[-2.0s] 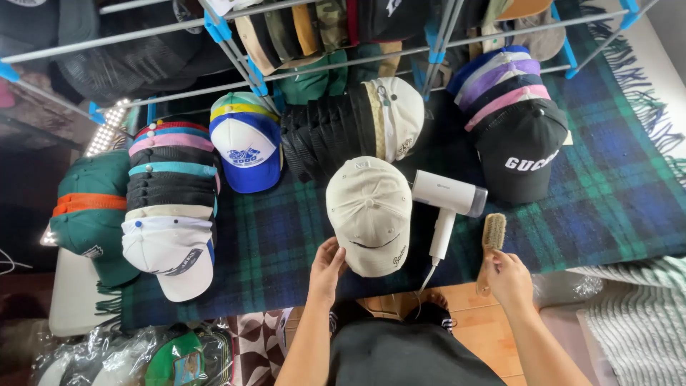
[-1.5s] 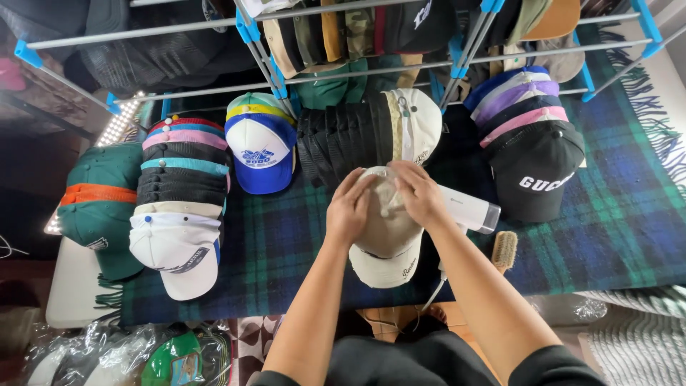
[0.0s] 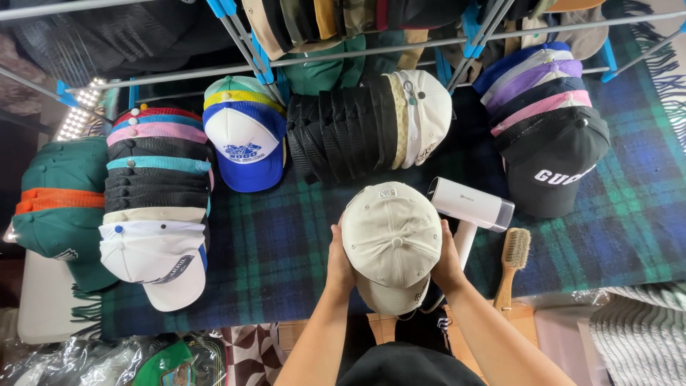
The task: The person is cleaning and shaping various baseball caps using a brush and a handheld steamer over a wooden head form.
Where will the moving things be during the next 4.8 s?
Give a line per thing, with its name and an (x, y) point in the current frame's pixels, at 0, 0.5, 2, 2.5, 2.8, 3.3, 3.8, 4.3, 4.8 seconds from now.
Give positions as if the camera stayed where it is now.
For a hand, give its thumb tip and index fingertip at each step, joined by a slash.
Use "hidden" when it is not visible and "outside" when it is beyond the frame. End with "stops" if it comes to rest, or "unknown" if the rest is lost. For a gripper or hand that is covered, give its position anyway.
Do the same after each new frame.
cream Red Sox cap: (391, 244) (392, 245) (398, 261) (397, 267) (395, 267) (394, 262) (398, 256) (397, 250) (397, 248)
white handheld steamer: (469, 212) (469, 212) (350, 149) (324, 203) (360, 189) (470, 188) (492, 264) (467, 206) (465, 209)
left hand: (332, 217)/(350, 203) (332, 232)/(347, 222) (361, 263)/(342, 237) (316, 273)/(339, 239) (321, 273)/(345, 240) (330, 277)/(345, 242) (332, 260)/(345, 234) (340, 264)/(344, 244) (389, 251)/(347, 219)
right hand: (444, 220)/(412, 211) (466, 237)/(474, 236) (399, 174)/(376, 139) (390, 225)/(361, 199) (423, 227)/(400, 187) (497, 242)/(495, 198) (500, 310)/(500, 299) (457, 233)/(459, 234) (433, 236)/(444, 201)

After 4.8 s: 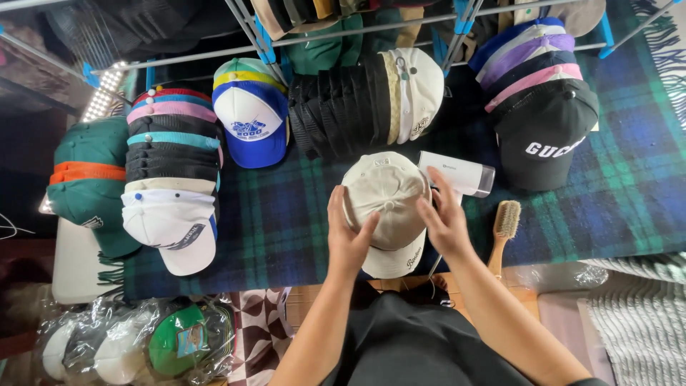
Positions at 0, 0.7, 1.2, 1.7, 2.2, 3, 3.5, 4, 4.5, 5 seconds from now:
left hand: (378, 215)/(340, 187) (363, 190)/(366, 173) (350, 226)/(336, 200) (347, 224)/(335, 201) (351, 235)/(357, 237) (354, 241)/(367, 242) (356, 246)/(379, 248) (345, 235)/(343, 227) (347, 221)/(337, 198) (351, 231)/(335, 198)
right hand: (419, 201)/(431, 170) (388, 189)/(382, 170) (430, 208)/(431, 182) (433, 201)/(432, 184) (424, 229)/(417, 227) (426, 235)/(411, 236) (426, 235)/(407, 242) (432, 230)/(433, 217) (430, 208)/(434, 186) (435, 209)/(438, 178)

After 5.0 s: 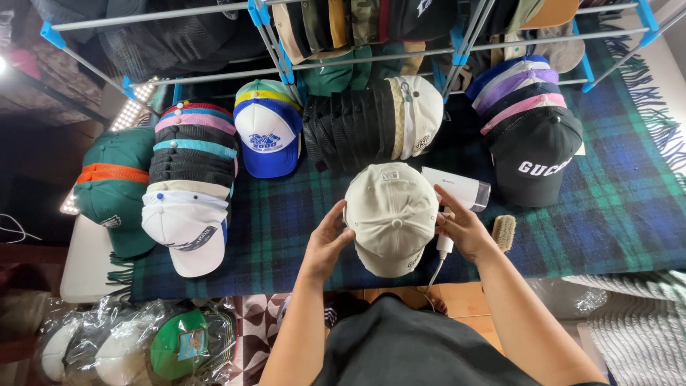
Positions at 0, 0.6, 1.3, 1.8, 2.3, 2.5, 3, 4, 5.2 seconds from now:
cream Red Sox cap: (391, 219) (417, 233) (426, 265) (395, 251) stops
left hand: (357, 232)/(344, 202) (366, 235)/(358, 203) (377, 258)/(374, 253) (348, 232)/(353, 234) (344, 222)/(348, 224) (343, 222)/(347, 225) (396, 215)/(356, 197) (365, 207)/(351, 190) (389, 204)/(375, 184)
right hand: (436, 216)/(439, 188) (468, 226)/(467, 190) (488, 227)/(476, 233) (441, 213)/(435, 210) (438, 201)/(437, 201) (443, 202)/(441, 198) (407, 205)/(411, 182) (397, 197)/(409, 179) (400, 195)/(409, 174)

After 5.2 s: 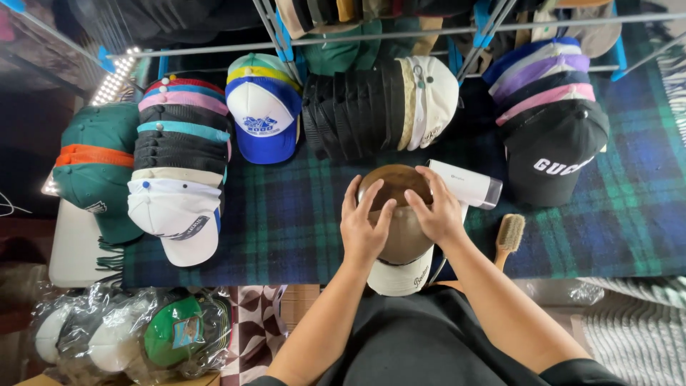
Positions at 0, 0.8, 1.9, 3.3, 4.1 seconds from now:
cream Red Sox cap: (400, 247) (395, 249) (400, 236) (400, 230) (395, 221)
left hand: (394, 202)/(381, 180) (378, 198)/(375, 181) (358, 199)/(363, 177) (346, 193)/(357, 176) (377, 213)/(362, 167)
right hand: (407, 192)/(417, 168) (405, 206)/(409, 181) (437, 183)/(419, 164) (444, 176)/(427, 168) (423, 209)/(419, 160)

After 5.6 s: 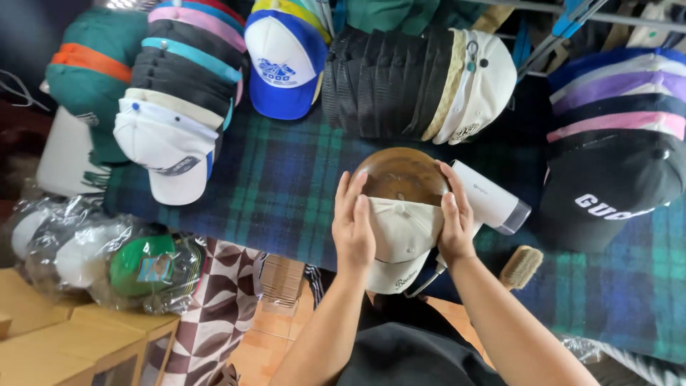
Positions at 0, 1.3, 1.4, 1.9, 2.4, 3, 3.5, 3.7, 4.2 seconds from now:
cream Red Sox cap: (400, 241) (454, 291) (468, 293) (563, 244) (568, 224) (561, 213) (559, 212) (560, 212) (574, 211)
nested black Gucci and pink caps: (611, 180) (611, 180) (611, 180) (611, 180) (611, 180) (611, 180) (611, 180) (611, 180) (614, 150)
left hand: (359, 198)/(362, 175) (405, 288)/(430, 268) (425, 285)/(445, 267) (586, 275)/(553, 230) (627, 239)/(569, 198) (581, 234)/(538, 202) (581, 238)/(539, 207) (589, 230)/(549, 196) (597, 221)/(549, 177)
right hand: (451, 195)/(443, 166) (519, 349)/(515, 310) (538, 347)/(530, 318) (635, 282)/(655, 248) (615, 251)/(640, 222) (606, 242)/(642, 219) (606, 247)/(640, 219) (605, 243)/(637, 221) (628, 232)/(657, 182)

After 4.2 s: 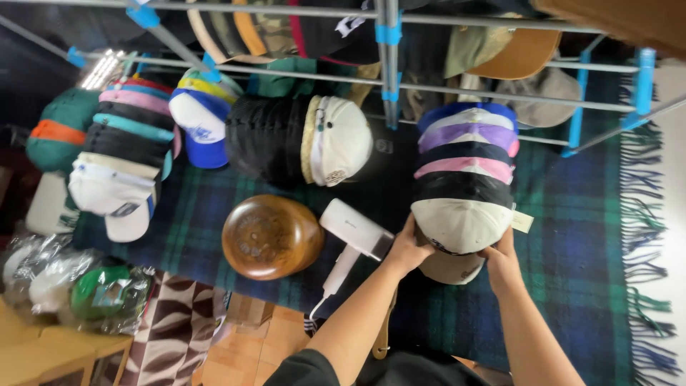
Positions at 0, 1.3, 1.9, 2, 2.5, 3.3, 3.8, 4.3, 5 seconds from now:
cream Red Sox cap: (459, 236) (546, 247) (540, 237) (541, 228) (555, 234) stops
nested black Gucci and pink caps: (463, 184) (535, 201) (555, 179) (558, 175) (573, 159) stops
blue and white trucker cap: (200, 127) (200, 127) (200, 127) (200, 127) (200, 127) (200, 127) (199, 124) (178, 222) (246, 248)
left hand: (440, 247)/(415, 208) (550, 257)/(519, 206) (546, 232)/(524, 202) (541, 234)/(519, 202) (409, 303)/(422, 278) (174, 173)/(182, 167) (198, 159)/(198, 152) (157, 218)/(164, 212) (221, 275)/(218, 254)
right hand: (479, 256)/(505, 211) (581, 268)/(600, 230) (579, 242)/(599, 200) (582, 245)/(601, 203) (473, 305)/(473, 278) (204, 166)/(216, 157) (229, 161)/(244, 161) (208, 161)/(222, 157) (293, 204)/(297, 192)

